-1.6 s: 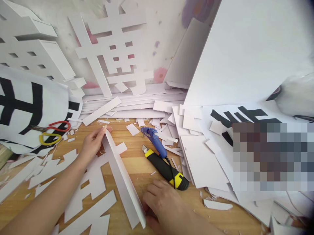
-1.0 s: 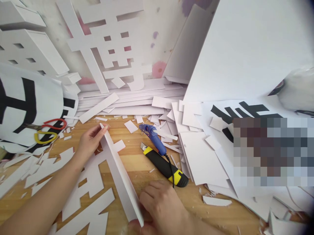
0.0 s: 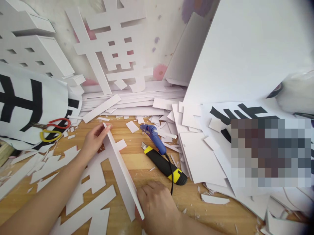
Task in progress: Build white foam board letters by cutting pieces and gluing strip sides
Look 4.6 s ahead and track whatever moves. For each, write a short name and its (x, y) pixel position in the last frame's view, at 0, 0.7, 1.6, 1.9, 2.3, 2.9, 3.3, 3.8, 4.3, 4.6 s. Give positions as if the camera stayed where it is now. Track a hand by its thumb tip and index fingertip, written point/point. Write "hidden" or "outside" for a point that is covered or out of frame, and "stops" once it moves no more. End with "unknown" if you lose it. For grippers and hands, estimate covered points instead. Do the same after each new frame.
left hand: (110, 127)/(111, 124) (121, 181)/(123, 179) (122, 175)/(127, 176) (122, 173)/(128, 176) (122, 174)/(126, 177) (121, 173)/(125, 175) (120, 171)/(125, 176) (120, 171)/(127, 173) (120, 171)/(125, 174) (124, 183)/(129, 185)
right hand: (139, 209)/(140, 201) (145, 192)/(132, 186) (140, 192)/(123, 188) (139, 192)/(122, 188) (130, 184)/(123, 193) (139, 188)/(125, 180) (139, 189)/(124, 179) (137, 190)/(124, 175) (137, 185)/(128, 176) (145, 186)/(130, 176)

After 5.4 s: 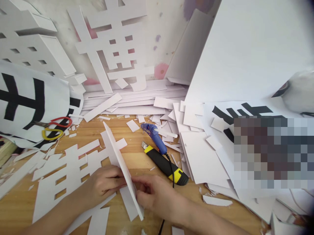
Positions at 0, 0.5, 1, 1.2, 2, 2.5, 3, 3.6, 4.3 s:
left hand: (122, 184)/(133, 183) (123, 185)/(132, 186) (124, 183)/(132, 186) (123, 184)/(132, 186) (123, 183)/(133, 183) (125, 186)/(130, 186) (125, 187)/(123, 184) (128, 189)/(128, 192) (128, 190)/(130, 191)
right hand: (139, 195)/(128, 195) (120, 207)/(128, 178) (119, 212)/(128, 179) (122, 203)/(128, 178) (124, 198)/(132, 179) (149, 222)/(151, 210) (146, 213)/(143, 208) (144, 212)/(141, 210) (145, 213)/(140, 210)

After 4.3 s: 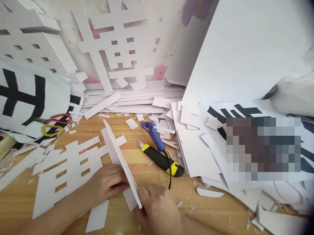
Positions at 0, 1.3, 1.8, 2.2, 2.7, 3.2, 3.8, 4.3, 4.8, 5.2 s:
flat white foam board character cutout: (77, 172) (77, 172) (77, 172) (77, 172) (77, 172) (77, 172) (77, 172) (77, 172) (89, 166) (87, 167)
left hand: (128, 183)/(129, 184) (101, 122)/(101, 125) (110, 122)/(107, 128) (112, 123)/(107, 128) (112, 123)/(108, 128) (111, 124)/(108, 129) (115, 124)/(109, 129) (104, 123)/(102, 124) (99, 109)/(104, 120) (102, 102)/(107, 114)
right hand: (142, 205)/(138, 202) (140, 200)/(139, 197) (142, 198)/(139, 197) (140, 200)/(139, 198) (141, 199)/(139, 199) (145, 203)/(146, 207) (147, 200)/(146, 209) (147, 206)/(148, 208) (145, 198)/(141, 198) outside/(133, 176)

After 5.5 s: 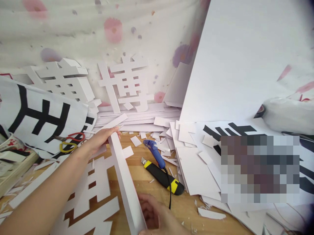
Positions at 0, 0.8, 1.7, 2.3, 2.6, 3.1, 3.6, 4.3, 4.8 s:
long white foam board strip: (129, 181) (131, 180) (132, 181) (133, 183) (129, 184) (127, 183) (124, 183) (122, 186) (120, 187)
left hand: (120, 127)/(121, 135) (127, 129)/(126, 137) unknown
right hand: outside/(132, 199) outside/(132, 209) outside/(130, 208) (134, 234)/(129, 189) (136, 229)/(128, 197) (130, 169)/(127, 171) (131, 168)/(130, 173) (128, 169)/(127, 171) (127, 170)/(129, 173)

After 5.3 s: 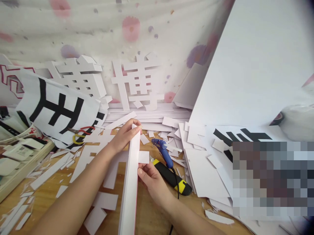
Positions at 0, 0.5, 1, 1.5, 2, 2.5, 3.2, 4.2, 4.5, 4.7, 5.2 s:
long white foam board strip: (132, 180) (132, 180) (132, 189) (133, 188) (132, 189) (134, 189) (133, 189) (135, 187) (136, 186) (135, 186) (137, 189)
flat white foam board character cutout: (109, 178) (110, 178) (109, 191) (108, 194) (107, 194) (108, 194) (109, 193) (110, 191) (110, 190) (109, 191) (113, 190)
left hand: (142, 127)/(141, 127) (144, 126)/(144, 127) (150, 145)/(153, 141) (149, 141)/(155, 143) (149, 143)/(154, 144) (150, 144)/(155, 145) (151, 141)/(156, 144) (150, 141)/(152, 144) (150, 141)/(152, 145) (151, 141)/(153, 143) (156, 143)/(157, 143)
right hand: (139, 169)/(138, 170) (140, 167)/(138, 169) (148, 159)/(148, 166) (146, 164)/(147, 169) (147, 164)/(146, 170) (147, 162)/(147, 170) (150, 159)/(147, 168) (150, 156)/(150, 158) (148, 157)/(149, 161) (148, 157)/(149, 160) (151, 158)/(153, 163)

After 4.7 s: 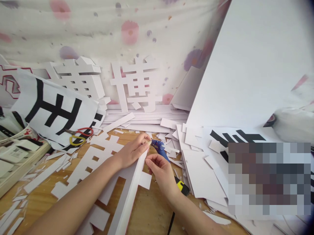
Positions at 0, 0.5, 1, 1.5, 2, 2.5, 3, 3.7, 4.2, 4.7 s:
left hand: (149, 142)/(151, 144) (154, 143)/(155, 144) (145, 140)/(147, 140) (146, 141)/(147, 142) (151, 143)/(150, 146) (145, 140)/(145, 139) (149, 143)/(149, 141) (144, 141)/(145, 146) (148, 143)/(148, 142) (143, 142)/(145, 141)
right hand: (146, 158)/(147, 161) (149, 159)/(151, 164) (145, 162)/(147, 165) (146, 159)/(146, 160) (147, 160)/(148, 163) (146, 168)/(147, 169) (145, 161)/(146, 163) (144, 169)/(146, 171) (146, 164)/(146, 167) (145, 171)/(145, 173)

